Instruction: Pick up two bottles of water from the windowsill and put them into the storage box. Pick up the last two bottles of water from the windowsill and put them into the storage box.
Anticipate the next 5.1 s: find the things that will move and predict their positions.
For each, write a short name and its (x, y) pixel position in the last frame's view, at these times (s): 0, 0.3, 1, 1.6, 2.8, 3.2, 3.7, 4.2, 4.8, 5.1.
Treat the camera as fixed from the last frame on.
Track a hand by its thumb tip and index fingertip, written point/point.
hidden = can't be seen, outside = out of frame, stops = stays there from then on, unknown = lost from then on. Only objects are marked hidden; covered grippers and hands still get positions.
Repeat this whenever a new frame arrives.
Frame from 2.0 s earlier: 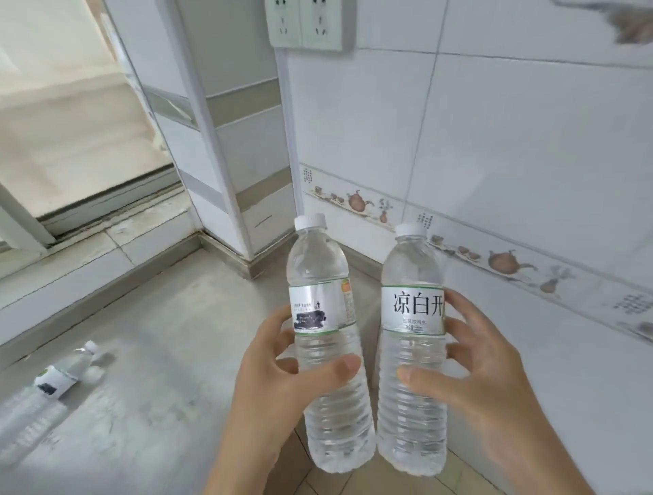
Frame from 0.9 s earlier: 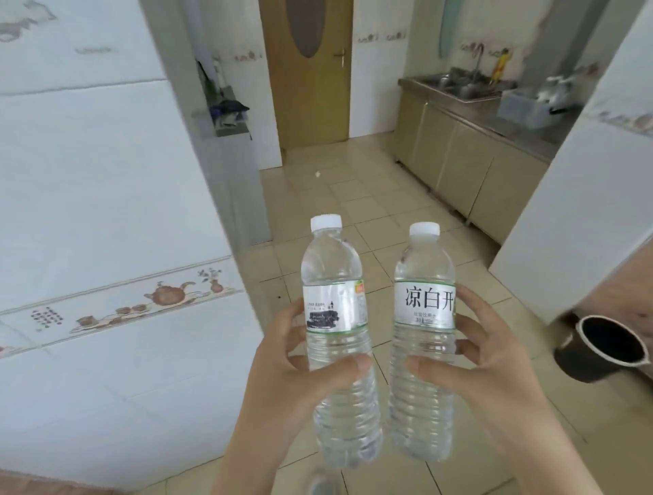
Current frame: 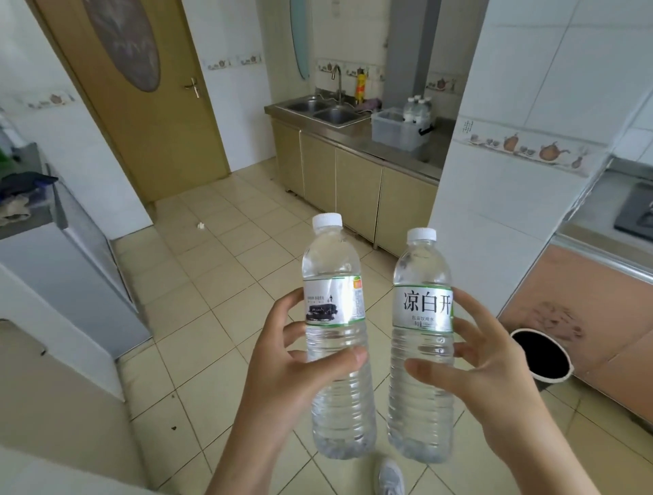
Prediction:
clear water bottle with white cap: (337, 337) (360, 243) (354, 152) (366, 124) (393, 91) (398, 101) (396, 115) stops
clear water bottle with white cap: (421, 346) (420, 258) (395, 171) (395, 138) (404, 98) (411, 112) (405, 121) stops
left hand: (362, 360)/(313, 287) (386, 236)/(347, 202) (365, 138)/(346, 121) (374, 112)/(361, 100) (393, 87)/(392, 76) (398, 97)/(397, 87) (396, 112)/(399, 98) (398, 101)/(401, 94) (399, 83)/(407, 84) (394, 89)/(405, 89)
right hand: (407, 375)/(441, 291) (415, 251)/(433, 203) (384, 158)/(396, 127) (384, 125)/(397, 103) (393, 87)/(407, 70) (400, 98)/(413, 89) (405, 107)/(407, 97) (401, 103)/(407, 95) (401, 83)/(410, 83) (390, 88)/(403, 89)

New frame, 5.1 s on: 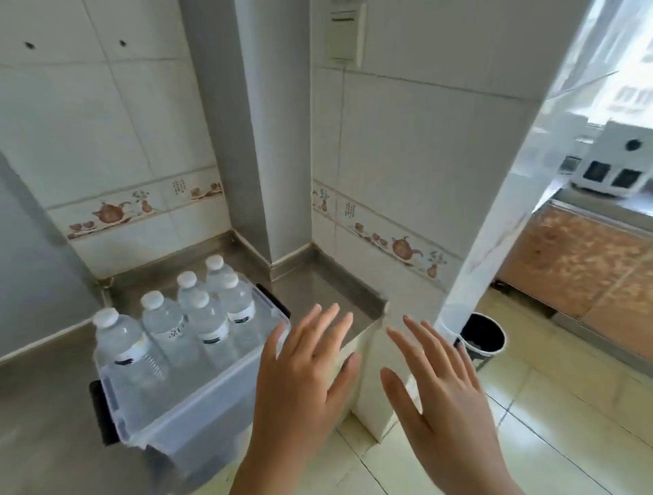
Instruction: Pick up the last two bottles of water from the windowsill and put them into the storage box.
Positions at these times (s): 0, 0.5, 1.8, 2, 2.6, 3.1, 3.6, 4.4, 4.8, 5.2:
left hand: (354, 352)/(347, 317) outside outside outside outside outside unknown
right hand: (386, 370)/(385, 327) outside outside outside outside outside unknown

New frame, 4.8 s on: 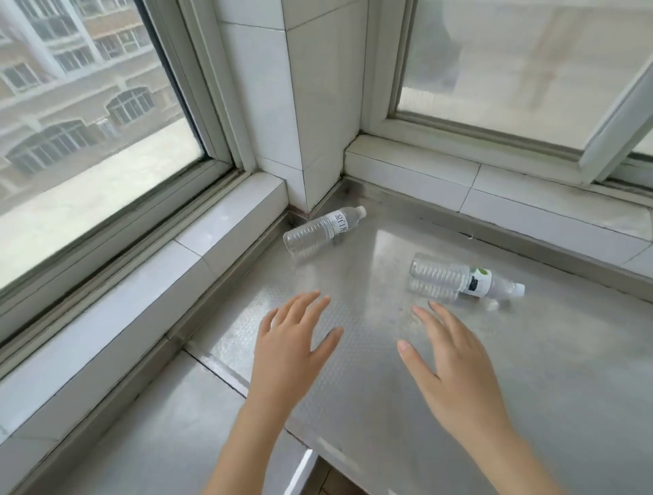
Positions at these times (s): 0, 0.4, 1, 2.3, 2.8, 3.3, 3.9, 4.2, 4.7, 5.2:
clear water bottle with white cap: (323, 229) (323, 229) (335, 234) (337, 281) (356, 369) outside hidden hidden hidden hidden
clear water bottle with green leaf label: (465, 280) (465, 280) (428, 266) (400, 287) (434, 394) outside hidden hidden hidden hidden
left hand: (339, 328)/(328, 298) (331, 252)/(316, 224) (326, 252)/(318, 226) (351, 281)/(333, 269) (376, 402)/(355, 342) outside unknown
right hand: (403, 342)/(413, 307) (411, 287)/(415, 257) (413, 299)/(379, 287) (387, 299)/(410, 258) (406, 424)/(465, 346) outside unknown

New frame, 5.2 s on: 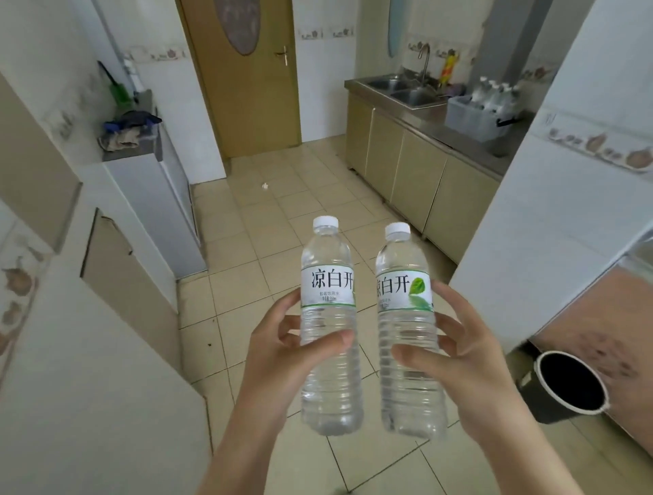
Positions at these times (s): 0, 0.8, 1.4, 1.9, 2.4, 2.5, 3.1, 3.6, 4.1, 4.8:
clear water bottle with white cap: (329, 327) (448, 160) (442, 115) (444, 93) (463, 80) (467, 77) (474, 74) (472, 92) stops
clear water bottle with green leaf label: (407, 331) (492, 165) (472, 117) (472, 95) (483, 82) (485, 81) (488, 68) (483, 90) (479, 89) (478, 94)
left hand: (349, 345)/(317, 290) (463, 160)/(436, 147) (450, 114)/(435, 108) (450, 91)/(441, 88) (469, 78)/(460, 76) (473, 75)/(463, 74) (475, 80)/(475, 69) (472, 99)/(477, 88) (472, 99)/(482, 82) (467, 101)/(478, 86)
right hand: (399, 365)/(424, 282) (485, 178)/(497, 144) (466, 127)/(478, 103) (466, 101)/(480, 85) (478, 86)/(489, 76) (479, 87)/(492, 74) (480, 69)/(499, 61) (481, 91)/(490, 84) (476, 94)/(486, 82) (469, 99)/(486, 88)

